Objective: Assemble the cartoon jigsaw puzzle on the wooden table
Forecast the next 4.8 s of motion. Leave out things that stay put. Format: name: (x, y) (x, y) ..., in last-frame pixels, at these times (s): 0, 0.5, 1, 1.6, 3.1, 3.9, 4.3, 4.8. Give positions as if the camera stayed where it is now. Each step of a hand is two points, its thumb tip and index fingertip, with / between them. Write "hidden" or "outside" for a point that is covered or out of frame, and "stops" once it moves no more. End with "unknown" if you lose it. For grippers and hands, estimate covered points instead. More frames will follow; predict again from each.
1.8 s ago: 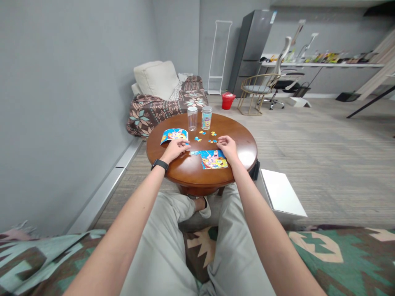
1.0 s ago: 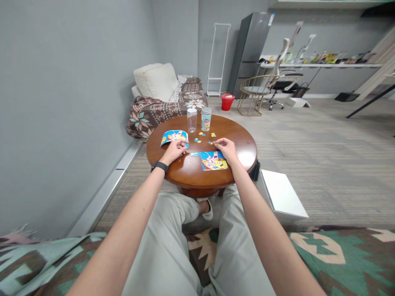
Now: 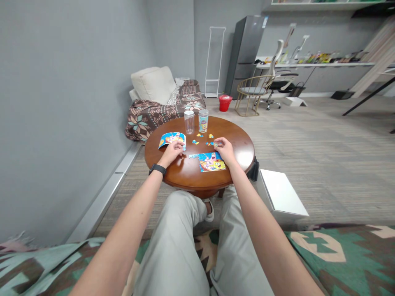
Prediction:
blue and yellow jigsaw piece: (215, 144) (215, 144) (215, 144) (213, 144) (211, 143) stops
right hand: (214, 148)/(215, 142) (213, 147)/(215, 142) (215, 149)/(214, 142) (214, 148)/(213, 141) (211, 144)/(213, 143) (216, 150)/(211, 144) (214, 156)/(206, 149) (212, 148)/(210, 146)

